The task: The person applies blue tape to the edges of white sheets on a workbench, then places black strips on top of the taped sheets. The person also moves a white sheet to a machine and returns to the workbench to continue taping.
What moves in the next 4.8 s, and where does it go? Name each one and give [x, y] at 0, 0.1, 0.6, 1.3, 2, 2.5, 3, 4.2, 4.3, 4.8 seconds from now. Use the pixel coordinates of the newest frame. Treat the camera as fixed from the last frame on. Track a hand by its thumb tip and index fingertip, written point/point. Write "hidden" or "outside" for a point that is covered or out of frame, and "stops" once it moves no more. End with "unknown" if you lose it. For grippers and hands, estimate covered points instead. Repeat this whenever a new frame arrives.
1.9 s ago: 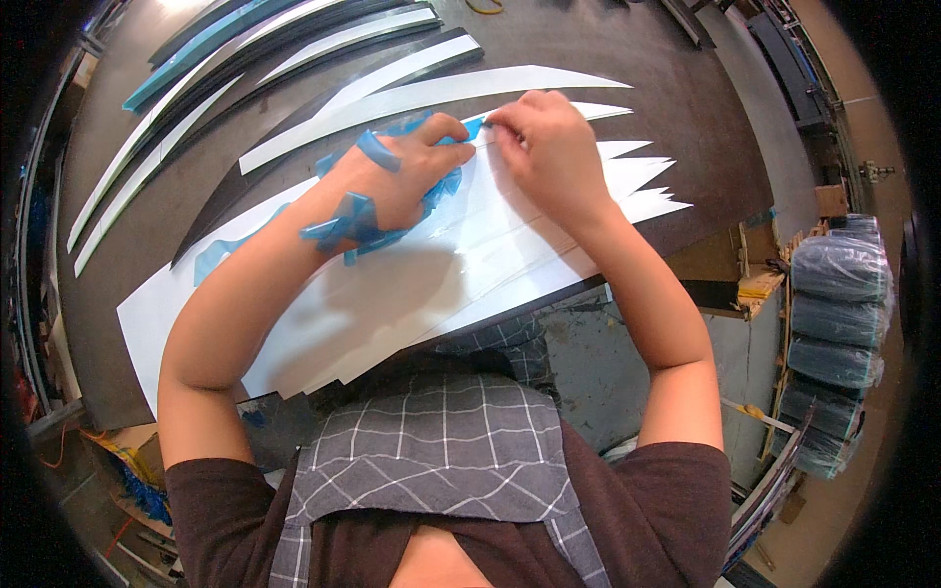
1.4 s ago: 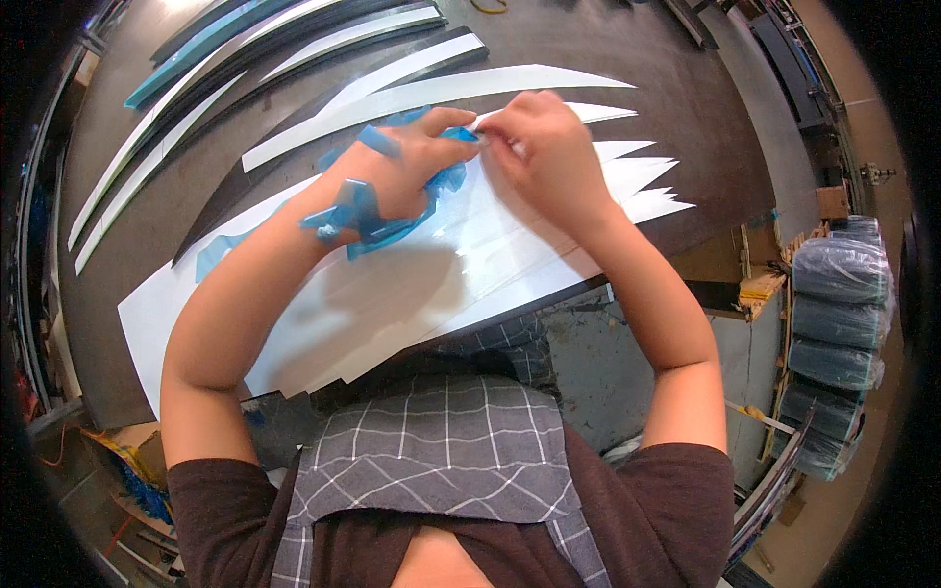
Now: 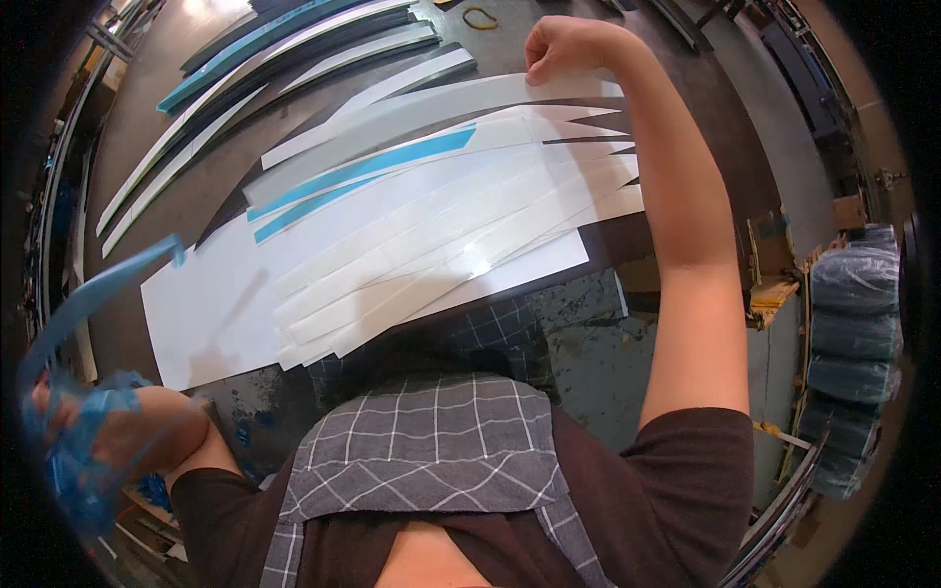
crumpled blue tape backing: [81, 434] [258, 305] [400, 209] [412, 210] [400, 219] [393, 263] [41, 398] [386, 202] [385, 202] [360, 194]
small dark blade: hidden hidden [501, 125] [497, 146] [548, 135] [510, 178] [513, 183] [502, 123] [505, 125] [518, 132]
left hand: [190, 335]/[176, 342] [337, 248]/[354, 228] [434, 197]/[472, 171] [440, 202]/[475, 173] [436, 198]/[485, 156] [429, 243]/[490, 204] [56, 265]/[37, 239] [424, 188]/[470, 161] [425, 189]/[471, 163] [390, 169]/[447, 136]
right hand: [533, 84]/[544, 78] [555, 71]/[565, 65] [515, 133]/[512, 127] [513, 151]/[513, 149] [542, 136]/[540, 127] [514, 183]/[506, 172] [512, 190]/[509, 179] [501, 137]/[499, 132] [498, 140]/[495, 137] [513, 136]/[512, 129]

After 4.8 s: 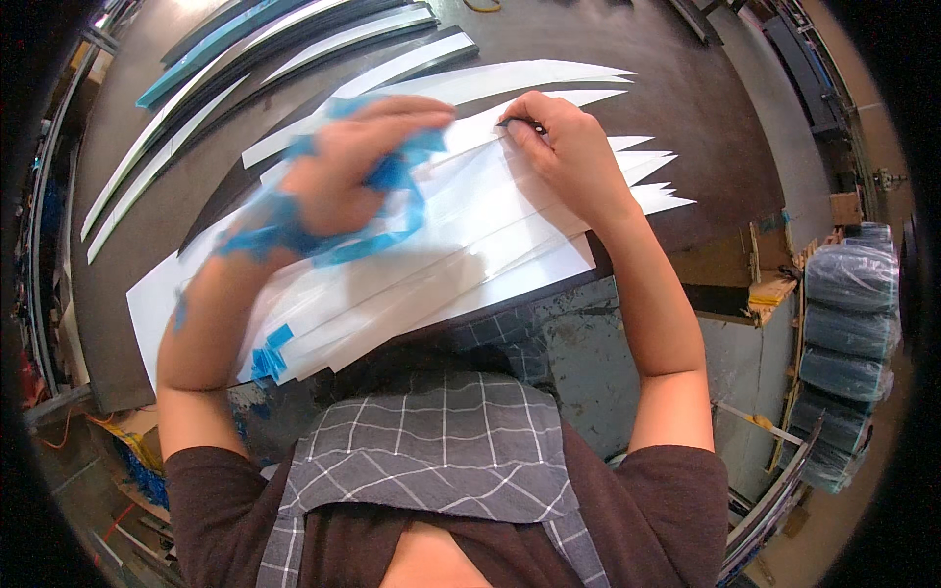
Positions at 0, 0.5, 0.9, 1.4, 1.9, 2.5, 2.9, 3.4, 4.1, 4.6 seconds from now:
crumpled blue tape backing: [353, 191] [53, 436] [238, 344] [180, 355] [206, 401] [400, 281] [403, 261] [309, 351] [321, 355] [326, 357]
small dark blade: [522, 123] [531, 128] [585, 129] [585, 143] [624, 126] [664, 110] stops
left hand: [385, 163]/[447, 128] [61, 377]/[35, 359] [294, 343]/[264, 309] [199, 329]/[191, 334] [210, 403]/[189, 371] [423, 250]/[415, 165] [315, 208]/[391, 160] [218, 287]/[273, 233] [183, 380]/[181, 363] [277, 348]/[298, 318]
right hand: [516, 127]/[514, 119] [531, 131]/[527, 123] [587, 134]/[583, 125] [586, 146]/[580, 141] [662, 121]/[670, 93] [422, 279]/[415, 271] [433, 240]/[423, 218] [293, 356]/[327, 328] [318, 366]/[328, 357] [297, 316]/[323, 348]

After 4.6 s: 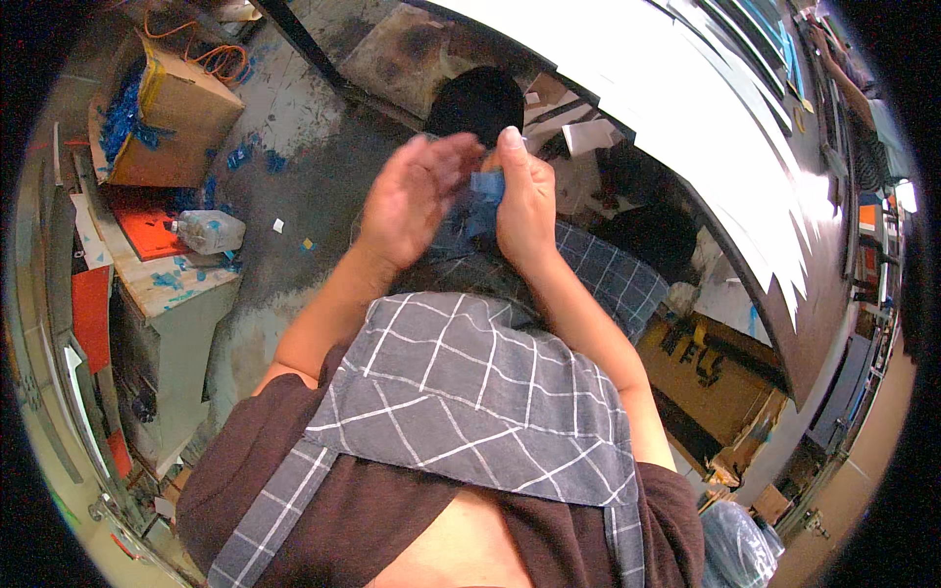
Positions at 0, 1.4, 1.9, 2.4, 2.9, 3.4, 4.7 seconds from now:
bunch of pointed white strips: [698, 132] [698, 132] [698, 132] [698, 132] [688, 180] [688, 196] [720, 107]
left hand: [420, 139]/[470, 137] [401, 168]/[436, 88] [451, 227]/[466, 205] [194, 20]/outside [613, 140]/[661, 96] [606, 143]/[623, 106] [656, 54]/[684, 32]
right hand: [505, 135]/[486, 188] [405, 267]/[398, 169] [431, 183]/[431, 131] [706, 259]/[716, 233] [740, 254]/[762, 225] [739, 264]/[756, 254] [774, 193]/[780, 175]

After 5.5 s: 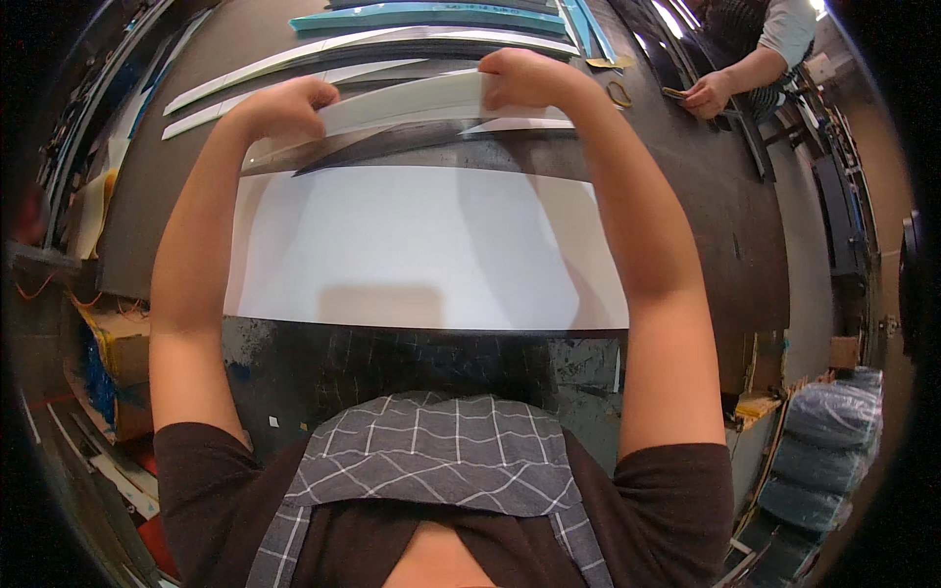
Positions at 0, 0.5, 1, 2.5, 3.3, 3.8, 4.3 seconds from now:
bunch of pointed white strips: [404, 100] [421, 136] stops
black forked strip: [412, 140] [412, 140] [459, 149] [555, 245] stops
pointed white strip: hidden hidden hidden hidden [440, 134] [418, 235] [390, 215]
left hand: [313, 135]/[327, 122] [381, 168]/[397, 139] [393, 165]/[413, 142] [385, 227]/[403, 186] [386, 173]/[399, 130] [371, 221]/[367, 215] [400, 226]/[400, 198]
right hand: [492, 105]/[483, 84] [504, 195]/[513, 151] [610, 167]/[619, 126] [563, 169]/[559, 154] [515, 132]/[521, 125] [518, 250]/[509, 228] [535, 222]/[521, 186]

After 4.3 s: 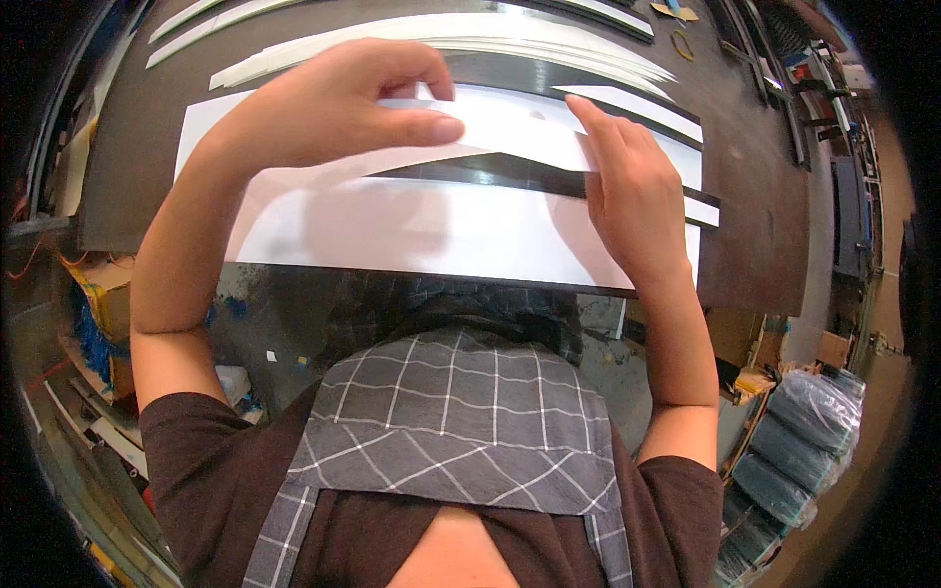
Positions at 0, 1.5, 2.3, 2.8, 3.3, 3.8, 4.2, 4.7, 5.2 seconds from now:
black forked strip: [515, 172] [515, 172] [515, 172] [515, 172] [583, 186] [566, 186] [563, 151] [572, 148] [572, 148]
black forked strip: [515, 72] [515, 72] [515, 72] [515, 72] [515, 72] [515, 72] [515, 72] [504, 73] [527, 164]
pointed white strip: [412, 125] [380, 173] [381, 174] [393, 171] [396, 168] [384, 170] [396, 133] [380, 121] [380, 121]
left hand: [423, 139]/[424, 106] [324, 176]/[313, 160] [318, 181]/[309, 161] [358, 192]/[413, 185] [357, 195]/[403, 187] [342, 202]/[397, 189] [371, 209]/[405, 143] [405, 140]/[423, 73] [406, 166]/[464, 129]
right hand: [584, 151]/[576, 108] [469, 166]/[480, 157] [466, 173]/[485, 159] [462, 168]/[485, 153] [445, 212]/[456, 156] [482, 257]/[538, 171] [532, 189]/[582, 126] [667, 116]/[686, 103] [730, 216]/[742, 194]

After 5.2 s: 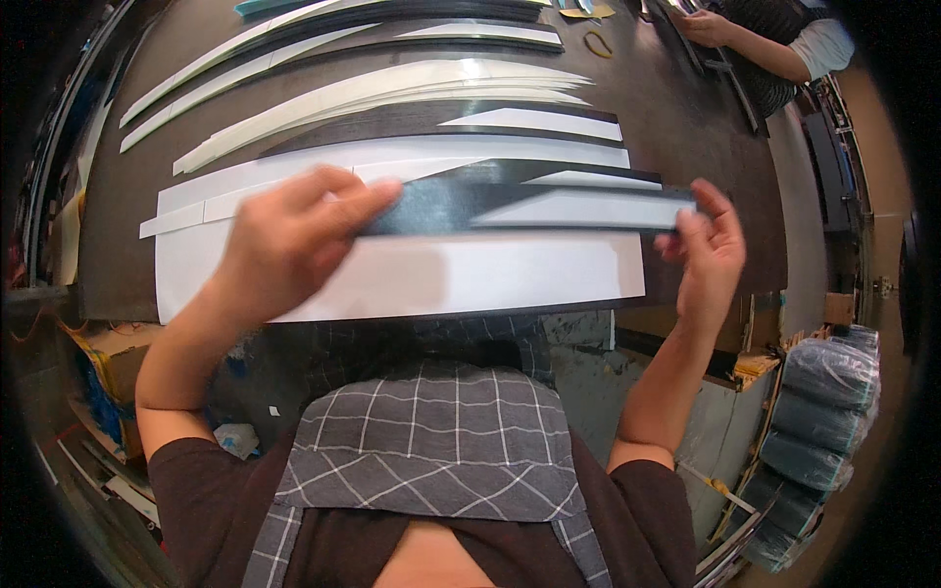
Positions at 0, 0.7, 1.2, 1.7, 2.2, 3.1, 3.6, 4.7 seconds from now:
black forked strip: [448, 207] [470, 253] stops
pointed white strip: hidden [393, 78] [380, 71] [531, 93] [683, 70] [567, 37] [419, 5] [275, 108]
left hand: [348, 226]/[387, 185] [376, 264]/[412, 226] [301, 90]/[353, 42] [456, 76]/[489, 72] [637, 29]/[638, 49] [515, 57]/[531, 58] [327, 50]/[375, 46] [223, 132]/[225, 111]
right hand: [682, 209]/[693, 182] [510, 66]/[510, 54] [481, 114]/[472, 96] [606, 173]/[648, 154] [714, 540]/[724, 567] [760, 372]/[798, 364] [544, 78]/[566, 53] [357, 64]/[375, 59]

